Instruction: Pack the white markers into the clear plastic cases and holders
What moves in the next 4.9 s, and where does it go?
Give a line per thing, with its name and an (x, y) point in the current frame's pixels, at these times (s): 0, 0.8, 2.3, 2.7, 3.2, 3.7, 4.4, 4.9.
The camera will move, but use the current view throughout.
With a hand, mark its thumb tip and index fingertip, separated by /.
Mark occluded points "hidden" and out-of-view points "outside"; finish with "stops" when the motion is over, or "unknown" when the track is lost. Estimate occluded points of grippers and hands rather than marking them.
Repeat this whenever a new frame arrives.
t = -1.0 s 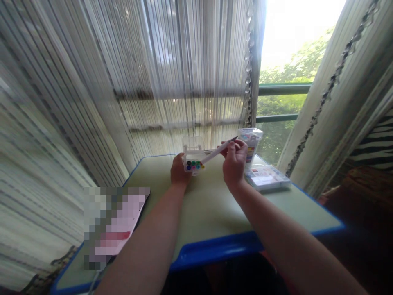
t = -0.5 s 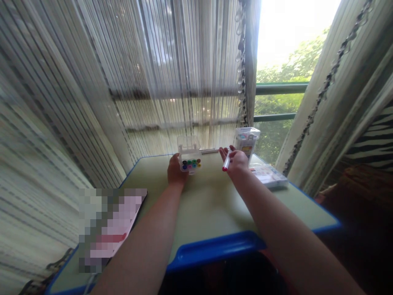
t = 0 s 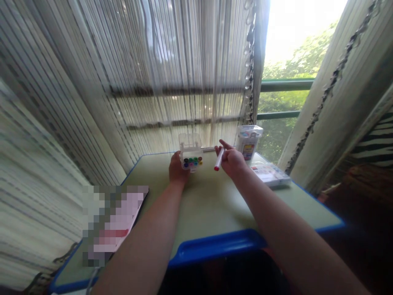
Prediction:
white marker with red end: (219, 159) (225, 141) (225, 149) (208, 158) (202, 156) (199, 158) (199, 157) (196, 156)
right hand: (221, 156)/(220, 142) (214, 141)/(218, 146) (213, 146)/(212, 149) (201, 157)/(202, 155) (200, 160)/(197, 154) (199, 162)/(195, 156) (216, 155)/(212, 151) (205, 155)/(204, 150)

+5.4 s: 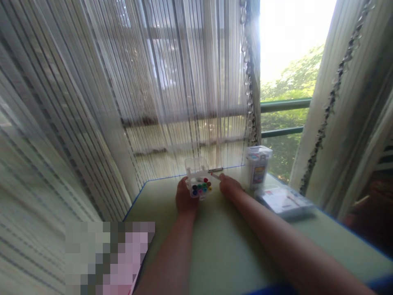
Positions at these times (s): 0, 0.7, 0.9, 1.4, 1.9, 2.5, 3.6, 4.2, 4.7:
clear plastic marker case: (201, 185) (202, 184) (202, 185) (204, 185) (206, 187) (210, 189) (212, 188) (214, 189) (215, 189)
white marker with pink end: (216, 176) (233, 199) (236, 195) (249, 179) (255, 189) (227, 193) (223, 195) (219, 194) (218, 195)
right hand: (223, 183)/(219, 179) (233, 188)/(223, 181) (233, 186)/(224, 180) (239, 183)/(230, 178) (236, 183)/(239, 186) (221, 196)/(222, 193) (221, 196)/(214, 191) stops

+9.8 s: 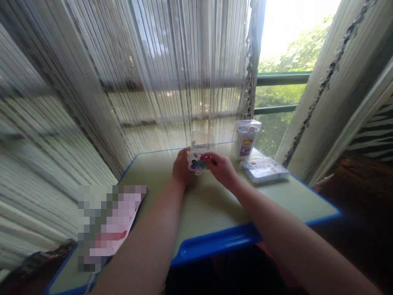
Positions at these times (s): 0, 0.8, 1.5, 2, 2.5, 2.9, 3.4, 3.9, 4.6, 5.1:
clear plastic marker case: (199, 159) (198, 160) (198, 159) (200, 160) (195, 156) (184, 154) (184, 155) (181, 154) (183, 155) (197, 160)
white marker with red end: hidden hidden hidden (208, 159) (203, 154) (189, 151) (190, 151) (187, 151) (188, 152) hidden
white marker with pink end: (202, 157) (202, 158) (203, 158) (204, 159) (199, 155) (186, 152) (186, 152) (182, 152) (184, 153) hidden
white marker with purple end: (204, 145) (204, 145) (204, 145) (204, 145) (204, 145) (204, 145) (204, 145) (196, 146) (188, 112) hidden
left hand: (196, 162)/(192, 154) (196, 161)/(192, 154) (195, 161)/(191, 154) (199, 163)/(193, 152) (191, 160)/(188, 155) (181, 157)/(177, 153) (181, 158)/(177, 153) (179, 157)/(176, 153) (180, 158)/(178, 153) (194, 162)/(192, 153)
right hand: (204, 159)/(200, 160) (202, 160)/(200, 159) (206, 159)/(200, 157) (212, 154)/(208, 155) (209, 169)/(208, 171) (208, 151)/(207, 152) (205, 150)/(202, 146) (202, 151)/(200, 150) (195, 124)/(195, 130) (207, 149)/(209, 153)

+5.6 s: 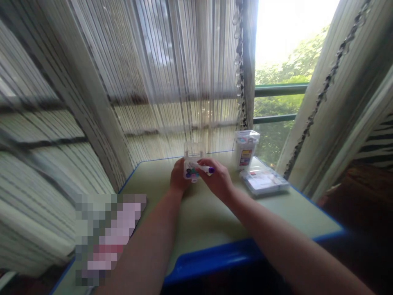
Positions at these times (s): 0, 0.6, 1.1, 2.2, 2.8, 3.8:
white marker with purple end: (203, 168) (199, 172) (195, 173) (203, 175) (203, 174) hidden
right hand: (198, 169)/(199, 167) (198, 171)/(197, 169) (196, 174)/(193, 166) (200, 171)/(198, 169) (209, 159)/(216, 146) (200, 169)/(219, 143)

